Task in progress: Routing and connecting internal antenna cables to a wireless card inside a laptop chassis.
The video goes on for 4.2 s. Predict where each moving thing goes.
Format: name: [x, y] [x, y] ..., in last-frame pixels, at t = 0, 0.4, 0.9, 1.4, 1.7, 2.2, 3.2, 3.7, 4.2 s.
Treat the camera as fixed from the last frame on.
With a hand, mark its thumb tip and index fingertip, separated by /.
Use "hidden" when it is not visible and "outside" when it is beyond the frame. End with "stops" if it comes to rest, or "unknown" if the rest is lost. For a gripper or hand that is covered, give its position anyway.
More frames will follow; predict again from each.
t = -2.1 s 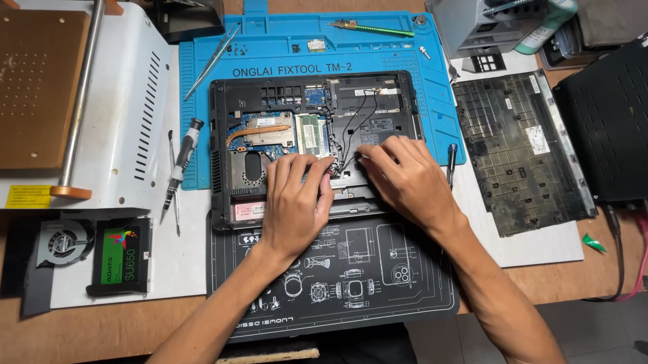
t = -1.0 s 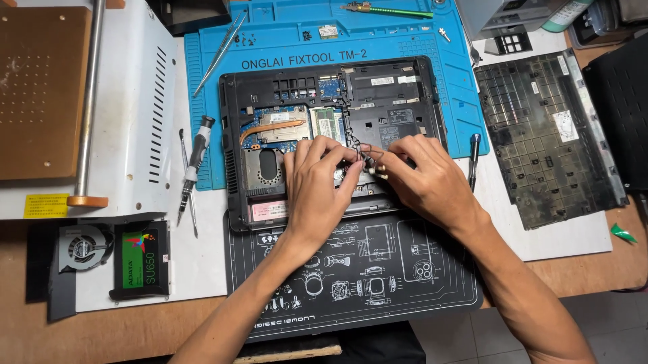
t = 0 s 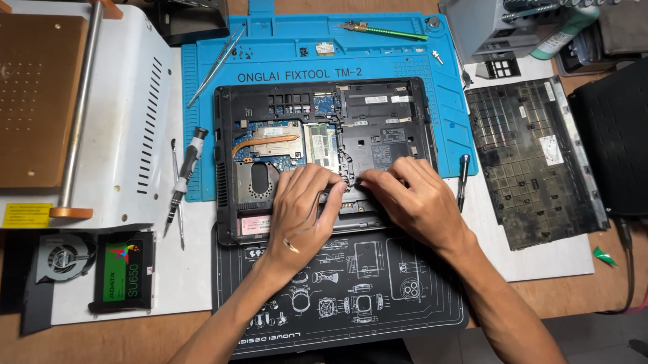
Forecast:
thin black antenna cables: [322, 198] [322, 219] [322, 212] [319, 162] [348, 154] [349, 152] [358, 171] [357, 187] [348, 192]
left hand: [343, 185]/[340, 194] [338, 188]/[345, 191] [342, 185]/[348, 185] [334, 186]/[341, 184] [334, 187]/[348, 181] [326, 188]/[344, 184] [327, 188]/[347, 185] [339, 187]/[347, 180] [342, 199]/[348, 196]

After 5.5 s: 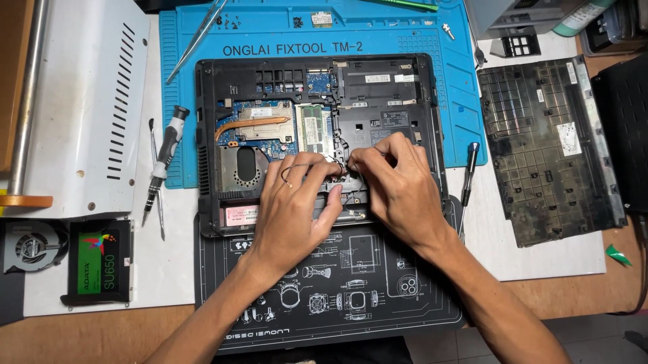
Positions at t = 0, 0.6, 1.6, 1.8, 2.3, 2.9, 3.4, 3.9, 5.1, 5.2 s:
thin black antenna cables: [329, 164] [341, 150] [363, 158] [355, 151] [355, 151] [355, 150] [358, 150] [351, 131] [355, 137] [357, 136]
left hand: [335, 187]/[339, 175] [338, 187]/[339, 183] [335, 185]/[336, 179] [341, 190]/[342, 184] [341, 189]/[340, 183] [341, 188]/[338, 179] [339, 186]/[340, 185] stops
right hand: [360, 163]/[354, 165] [357, 163]/[354, 162] [356, 162]/[353, 160] [357, 161]/[355, 159] [360, 163]/[355, 163] [358, 159]/[358, 159] [358, 159]/[358, 162] [356, 156]/[354, 148] [347, 151]/[346, 148] [348, 151]/[345, 145]

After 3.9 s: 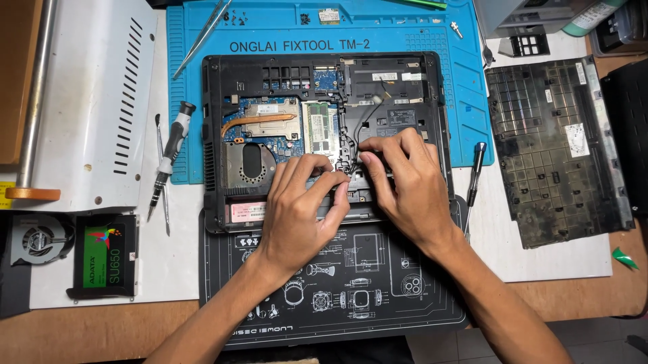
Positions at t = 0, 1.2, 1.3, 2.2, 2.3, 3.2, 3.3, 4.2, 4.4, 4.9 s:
thin black antenna cables: [358, 129] [362, 135] [364, 134] [366, 139] [367, 138] [376, 164] [378, 163] [380, 172] [378, 172] [366, 125]
right hand: [363, 155]/[360, 146] [354, 149]/[352, 146] [354, 149]/[351, 143] [352, 152]/[351, 137] [354, 152]/[354, 138] [354, 157]/[353, 161] [355, 155]/[356, 158] [362, 157]/[354, 165] [360, 154]/[353, 162] [361, 156]/[368, 153]

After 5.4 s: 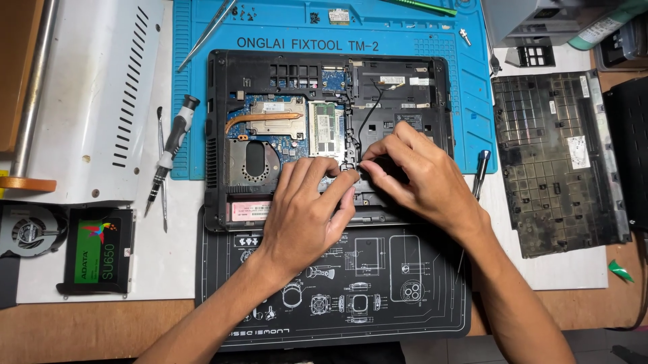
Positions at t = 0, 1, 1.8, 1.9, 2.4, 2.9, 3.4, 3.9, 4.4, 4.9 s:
left hand: [347, 189]/[354, 181] [346, 187]/[361, 176] [345, 190]/[357, 179] [347, 191]/[357, 179] [335, 122]/[329, 130] [355, 130]/[363, 121] [362, 135]/[360, 128] [360, 135]/[353, 132] [358, 140]/[352, 133] [353, 139]/[347, 132]
right hand: [366, 162]/[366, 158] [365, 164]/[371, 166] [373, 143]/[365, 145] [376, 145]/[367, 143] [371, 150]/[370, 149] [367, 144]/[372, 147] [360, 136]/[374, 142] [358, 134]/[373, 137] [361, 141]/[369, 135] [371, 124]/[366, 133]

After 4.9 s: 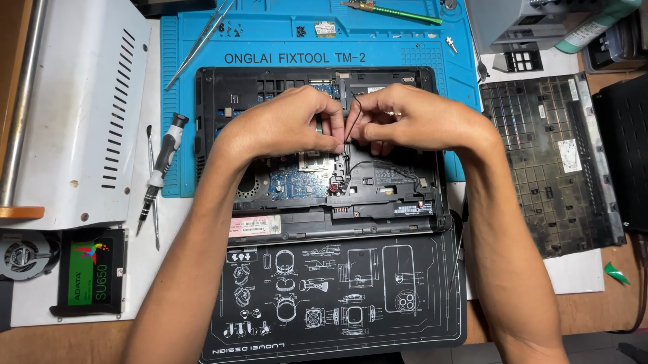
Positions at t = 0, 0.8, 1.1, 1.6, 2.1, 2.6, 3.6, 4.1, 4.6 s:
thin black antenna cables: [350, 131] [350, 129] [348, 132] [354, 141] [353, 141] stops
left hand: [343, 152]/[338, 145] [315, 79]/[308, 86] [335, 91]/[329, 97] [336, 96]/[332, 99] [338, 103]/[333, 106] [340, 104]/[334, 108] [343, 114]/[337, 112] [343, 117]/[337, 115] [343, 119]/[339, 118]
right hand: [360, 138]/[355, 146] [356, 145]/[333, 147] [346, 151]/[343, 154] [360, 154]/[359, 152] [351, 150]/[352, 154] [346, 153]/[352, 154] [351, 154]/[361, 150] [353, 153]/[359, 150] [360, 154]/[361, 151]

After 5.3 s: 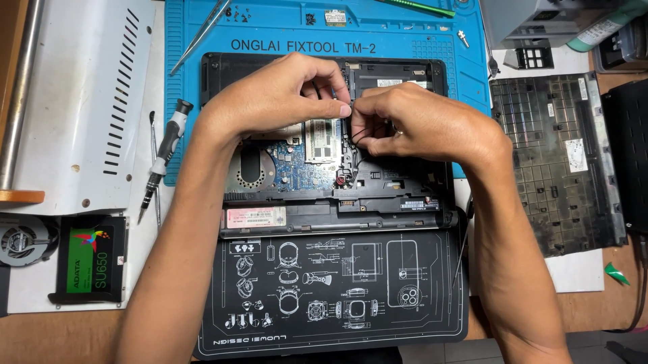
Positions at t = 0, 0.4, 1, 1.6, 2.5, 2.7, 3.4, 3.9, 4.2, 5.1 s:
left hand: [344, 109]/[347, 109] [343, 111]/[344, 112] [353, 139]/[357, 123] [343, 132]/[343, 137] [336, 137]/[339, 144] [342, 143]/[331, 143] [349, 152]/[339, 142] [335, 138]/[339, 148] [340, 138]/[340, 145] [333, 134]/[335, 143]
right hand: [373, 147]/[368, 144] [363, 145]/[364, 146] [382, 134]/[400, 120] [376, 149]/[383, 150] [369, 143]/[372, 147] [375, 137]/[379, 141] [368, 140]/[377, 147] [378, 142]/[385, 140] [370, 151]/[373, 153] [365, 151]/[370, 157]

